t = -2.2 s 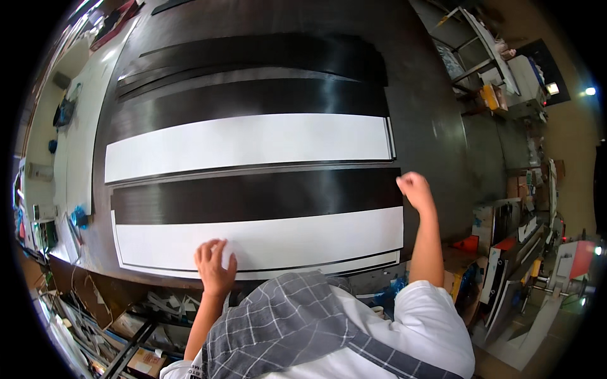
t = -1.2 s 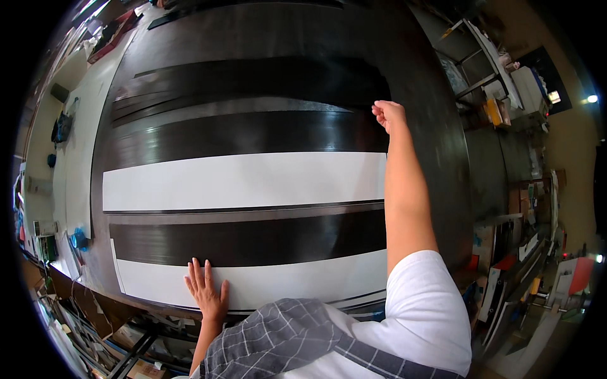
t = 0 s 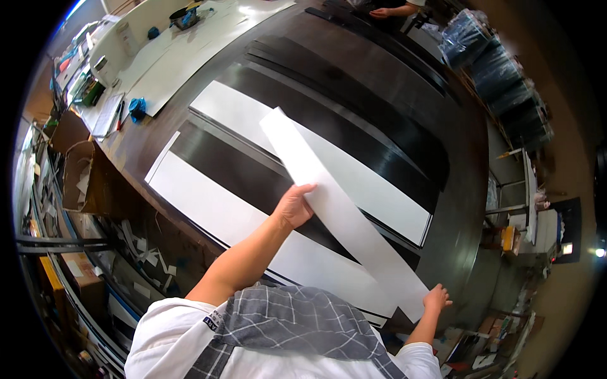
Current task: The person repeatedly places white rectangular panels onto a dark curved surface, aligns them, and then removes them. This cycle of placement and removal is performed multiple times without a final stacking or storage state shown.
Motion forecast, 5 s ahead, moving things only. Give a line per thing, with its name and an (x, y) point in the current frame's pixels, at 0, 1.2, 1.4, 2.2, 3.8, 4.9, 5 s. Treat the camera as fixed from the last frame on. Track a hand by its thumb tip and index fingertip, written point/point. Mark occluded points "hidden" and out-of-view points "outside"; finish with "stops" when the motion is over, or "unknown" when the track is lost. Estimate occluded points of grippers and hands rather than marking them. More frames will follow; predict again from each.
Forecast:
long white strip with black back: (340, 210) (280, 187) (279, 188) (277, 191) (272, 192) (285, 212) (285, 212)
right hand: (427, 291)/(436, 285) (306, 202)/(309, 201) (304, 202)/(308, 201) (303, 202)/(307, 199) (303, 203)/(307, 202) (353, 236)/(360, 235) (352, 236)/(359, 235)

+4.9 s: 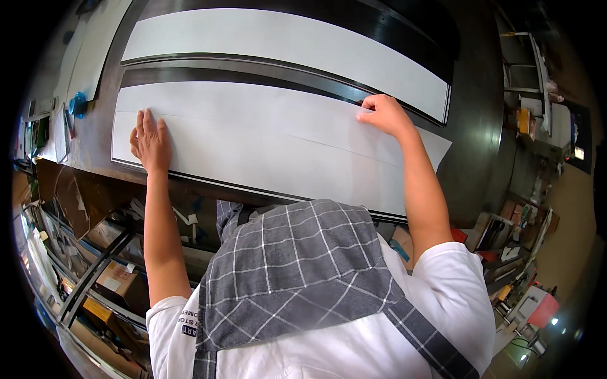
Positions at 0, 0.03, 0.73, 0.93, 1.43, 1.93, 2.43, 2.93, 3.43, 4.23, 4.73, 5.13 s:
long white strip with black back: (275, 112) (275, 112) (296, 116) (291, 115) (291, 115) (291, 115) (303, 117) (298, 115) (298, 115) (279, 123) stops
left hand: (161, 122)/(147, 110) (161, 122)/(147, 110) (265, 126)/(251, 94) (252, 121)/(228, 92) (153, 101)/(128, 99) (298, 143)/(302, 109) unknown
right hand: (361, 119)/(369, 116) (361, 119)/(369, 116) (326, 153)/(355, 124) (394, 159)/(422, 149) (409, 164)/(434, 158) (421, 133)/(423, 131) (434, 152)/(437, 154) (428, 160)/(429, 161) (428, 161)/(431, 163) (412, 163)/(435, 157) (435, 130)/(441, 126) (439, 106)/(439, 103)

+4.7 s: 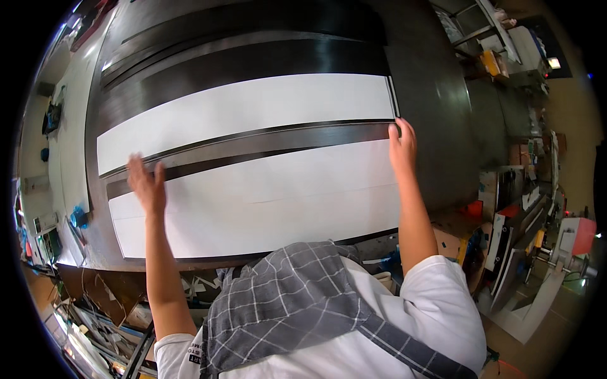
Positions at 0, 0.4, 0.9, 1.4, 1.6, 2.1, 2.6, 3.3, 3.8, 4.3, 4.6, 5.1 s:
black and white panel: (245, 88) (245, 88) (248, 86) (248, 86) (247, 86) (236, 159) (193, 245) stops
long white strip with black back: (247, 23) (247, 23) (247, 23) (247, 23) (247, 23) (247, 23) (247, 23) (247, 23) (241, 11) (206, 84) (234, 117) (232, 164)
right hand: (392, 128)/(398, 120) (390, 100)/(390, 95) (392, 95)/(391, 98) (400, 76)/(396, 80) (404, 76)/(404, 83) (409, 164)/(410, 168) (392, 128)/(398, 138) (355, 31)/(338, 36) (346, 23)/(339, 28) (324, 110)/(306, 114) (380, 168)/(365, 150) (424, 146)/(419, 136)

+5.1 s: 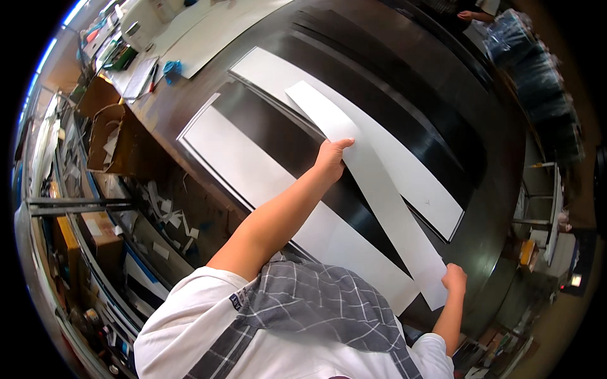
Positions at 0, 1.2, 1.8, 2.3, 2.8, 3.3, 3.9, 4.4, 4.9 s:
long white strip with black back: (370, 180) (313, 170) (315, 169) (314, 171) (315, 171) (315, 170) (315, 173) (316, 179) (318, 184)
left hand: (354, 139)/(348, 135) (256, 157)/(242, 138) (246, 143)/(243, 126) (245, 142)/(241, 125) stops
right hand: (447, 274)/(448, 265) (361, 200)/(372, 200) (362, 202)/(368, 201) (361, 202)/(374, 202) (362, 202)/(373, 203) (362, 202)/(370, 202) (366, 206)/(379, 207) (386, 226)/(397, 228) (384, 226)/(395, 227)

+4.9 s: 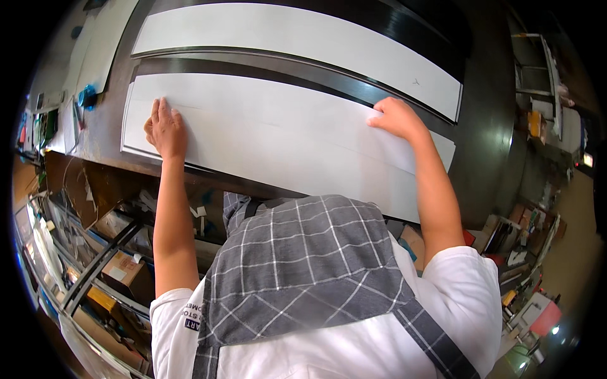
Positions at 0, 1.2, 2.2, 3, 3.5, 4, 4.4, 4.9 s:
long white strip with black back: (285, 105) (294, 116) (294, 116) (294, 116) hidden hidden hidden hidden
black and white panel with pen mark: (305, 16) (305, 16) (300, 21) (326, 37) (292, 134) (279, 139) stops
long white strip with black back: hidden hidden hidden outside outside outside outside (350, 3)
left hand: (178, 110)/(165, 98) (246, 110)/(215, 86) (263, 69)/(248, 43) (253, 60)/(264, 43) (235, 181)/(244, 159) (240, 152)/(241, 133) (237, 150)/(238, 131) (286, 52)/(302, 55)
right hand: (373, 124)/(387, 122) (425, 162)/(449, 161) (447, 99)/(442, 102) (474, 143)/(469, 142) (424, 194)/(428, 204) (469, 46)/(455, 45) (455, 27)/(451, 32) (430, 77)/(427, 65)

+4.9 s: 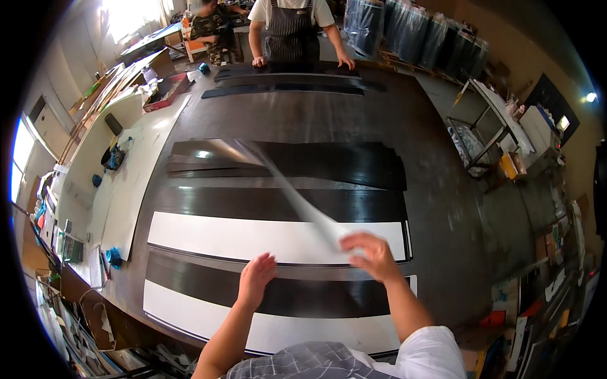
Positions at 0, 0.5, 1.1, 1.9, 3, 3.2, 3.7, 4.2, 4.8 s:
long white strip with black back: (294, 197) (298, 255) (256, 275) (252, 278) (258, 285) (256, 284) (259, 286) (286, 294) (296, 296)
left hand: (254, 258)/(268, 255) (251, 250)/(262, 243) (208, 284)/(207, 280) unknown
right hand: (349, 253)/(346, 243) (423, 300)/(424, 291) (313, 284)/(317, 282) (281, 283)/(284, 280) (317, 288)/(325, 283) (316, 287)/(324, 283) (314, 289)/(322, 284) (313, 299)/(322, 277) (424, 290)/(436, 282)

